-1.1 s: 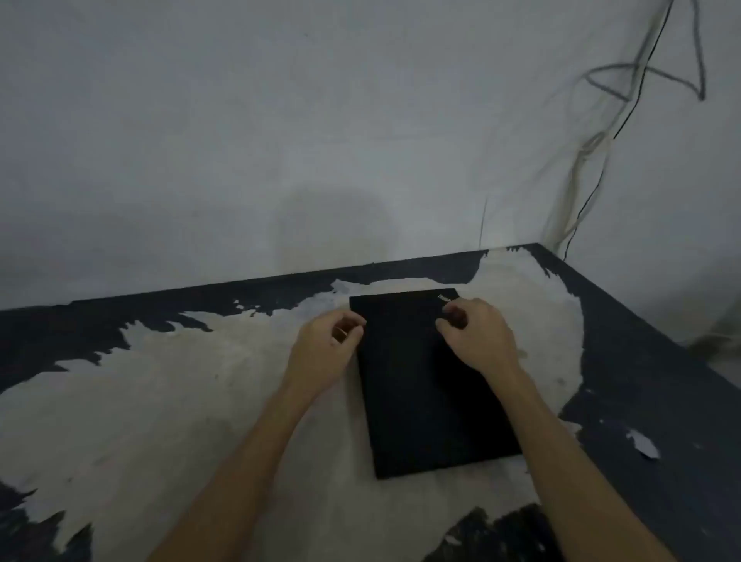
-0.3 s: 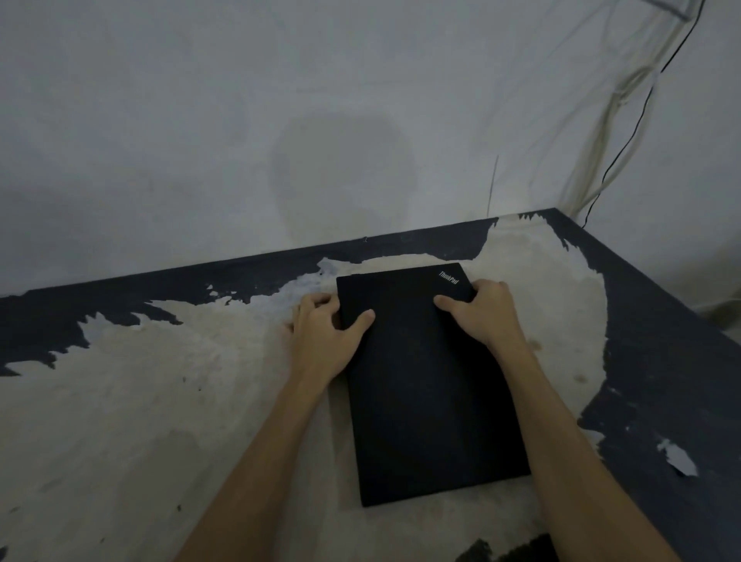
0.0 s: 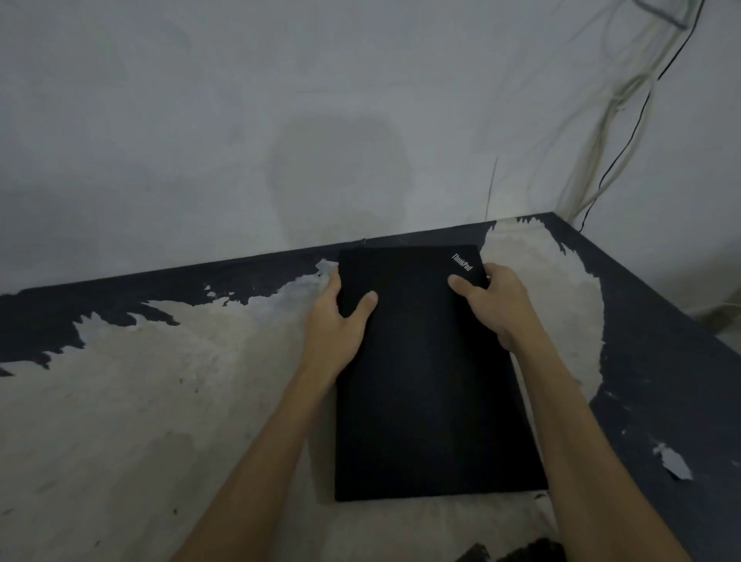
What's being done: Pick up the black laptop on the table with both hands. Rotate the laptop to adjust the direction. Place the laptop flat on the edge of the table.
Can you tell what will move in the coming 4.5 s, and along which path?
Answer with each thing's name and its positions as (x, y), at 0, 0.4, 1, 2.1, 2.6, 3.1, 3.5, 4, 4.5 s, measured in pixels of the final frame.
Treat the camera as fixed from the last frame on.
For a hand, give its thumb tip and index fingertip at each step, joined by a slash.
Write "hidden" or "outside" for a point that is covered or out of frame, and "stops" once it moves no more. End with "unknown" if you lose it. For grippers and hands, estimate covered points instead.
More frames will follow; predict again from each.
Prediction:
black ThinkPad laptop: (424, 356) (388, 346) (286, 291) (161, 281) (193, 331) (229, 340) (249, 331) (255, 339) (262, 341)
left hand: (374, 292)/(341, 262) (340, 266)/(332, 236) (160, 282)/(167, 259) (31, 303)/outside (55, 329)/outside (100, 303)/(72, 271) (133, 320)/(132, 295) (143, 321)/(134, 302) (158, 328)/(153, 317)
right hand: (449, 276)/(458, 279) (441, 255)/(442, 241) (387, 222)/(381, 221) (324, 256)/(312, 241) (283, 266)/(313, 211) (306, 259)/(320, 228) (324, 274)/(331, 264) (325, 281)/(340, 271) (324, 291)/(344, 278)

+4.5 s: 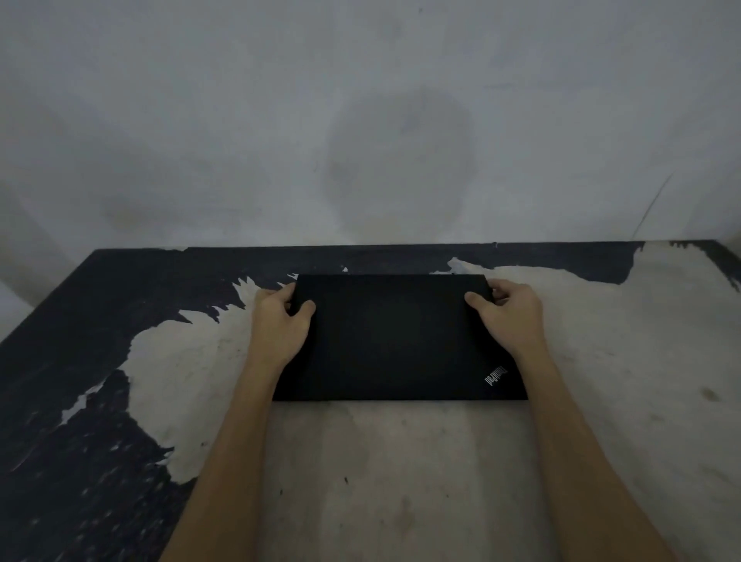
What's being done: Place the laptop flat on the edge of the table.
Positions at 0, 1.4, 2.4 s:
black ThinkPad laptop: (396, 330) (407, 299) (409, 298)
left hand: (312, 301)/(301, 289) (343, 300)/(329, 264) (380, 352)/(366, 305)
right hand: (469, 291)/(485, 281) (485, 289)/(502, 273) (450, 348)/(471, 300)

